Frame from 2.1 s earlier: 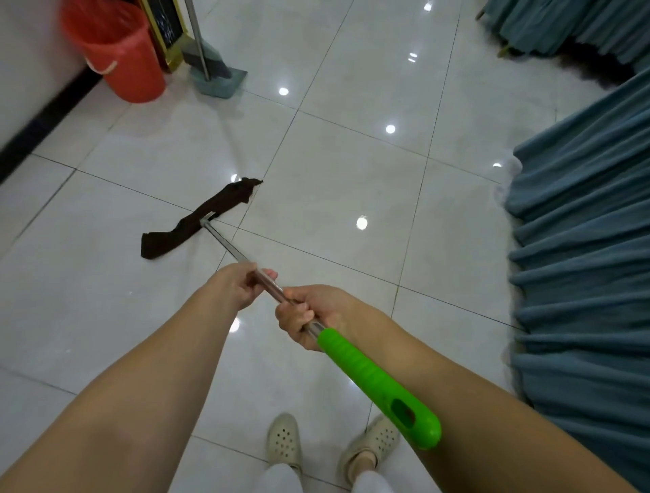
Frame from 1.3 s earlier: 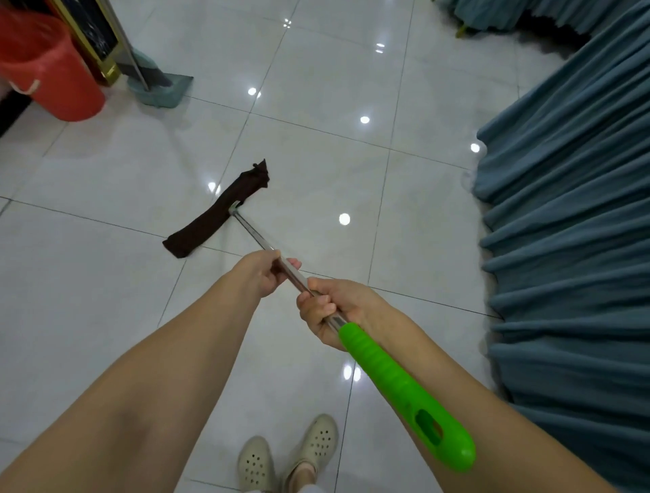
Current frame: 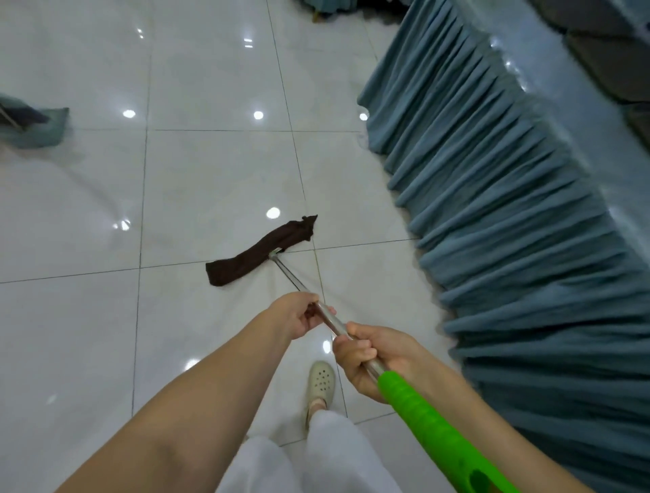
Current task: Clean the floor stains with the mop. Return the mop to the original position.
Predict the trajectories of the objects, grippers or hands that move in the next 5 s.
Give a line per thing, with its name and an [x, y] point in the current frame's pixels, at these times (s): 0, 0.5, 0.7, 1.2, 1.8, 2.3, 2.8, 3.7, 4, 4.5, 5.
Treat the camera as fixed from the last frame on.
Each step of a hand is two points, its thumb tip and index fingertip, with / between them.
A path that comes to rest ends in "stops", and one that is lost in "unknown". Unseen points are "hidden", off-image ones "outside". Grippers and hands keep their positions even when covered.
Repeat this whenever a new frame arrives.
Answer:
mop with green grip and brown cloth: [314, 301] [229, 367] [191, 360] [88, 283] outside outside outside hidden hidden hidden hidden
left hand: [317, 301]/[320, 304] [237, 369]/[239, 376] [194, 357]/[200, 362] [83, 276]/[90, 276] outside outside outside unknown
right hand: [344, 325]/[347, 336] [229, 441]/[225, 462] [169, 428]/[155, 444] [57, 278]/[33, 276] outside outside outside unknown

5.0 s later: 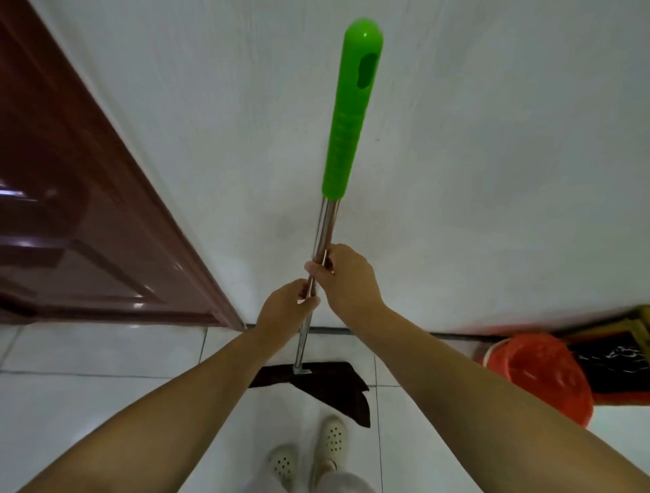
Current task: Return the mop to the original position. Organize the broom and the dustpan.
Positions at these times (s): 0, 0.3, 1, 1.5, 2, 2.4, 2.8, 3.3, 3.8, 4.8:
mop with green grip and brown cloth: [312, 280] [323, 255] [297, 258] [308, 313] [309, 285] [311, 258] [307, 267] [443, 328] stops
left hand: [317, 294]/[316, 298] [325, 271]/[321, 283] [307, 276]/[306, 290] [314, 319]/[313, 327] [312, 300]/[313, 309] [310, 276]/[309, 283] [307, 296]/[297, 280] [386, 363]/[387, 357] outside outside
right hand: [308, 260]/[315, 268] [316, 225]/[328, 238] [283, 214]/[300, 235] [307, 287]/[313, 289] [306, 264]/[311, 269] [315, 246]/[313, 243] [343, 265]/[340, 255] [429, 404]/[417, 392] outside outside

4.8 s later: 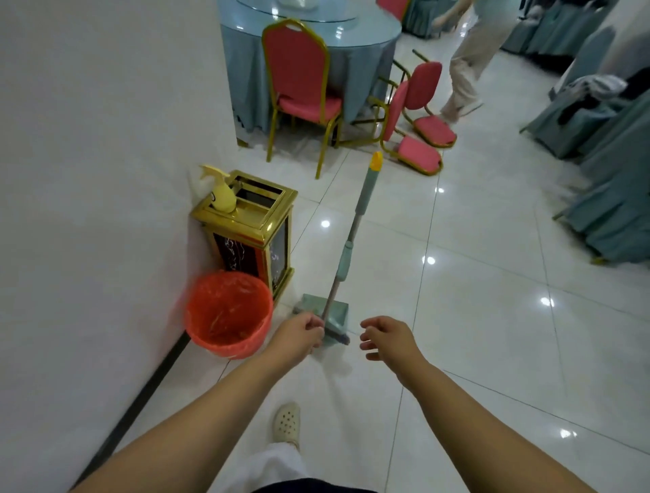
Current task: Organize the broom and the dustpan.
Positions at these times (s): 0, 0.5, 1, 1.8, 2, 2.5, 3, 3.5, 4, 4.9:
gray-green broom and dustpan set: [340, 274] [340, 274] [338, 276] [277, 315] [246, 339] [143, 389] [78, 402] [58, 415] [53, 416] [53, 416]
left hand: [320, 330]/[326, 327] [334, 256]/[335, 253] [346, 254]/[341, 251] [271, 310]/[270, 314] [223, 342]/[225, 344] [49, 436]/[61, 424] outside outside outside [208, 473]/[196, 456]
right hand: [370, 330]/[360, 326] [371, 241]/[365, 238] [358, 218]/[349, 212] [270, 257]/[268, 254] [218, 287]/[217, 285] [66, 368]/[77, 362] outside outside [83, 369]/[69, 377] [268, 351]/[265, 368]

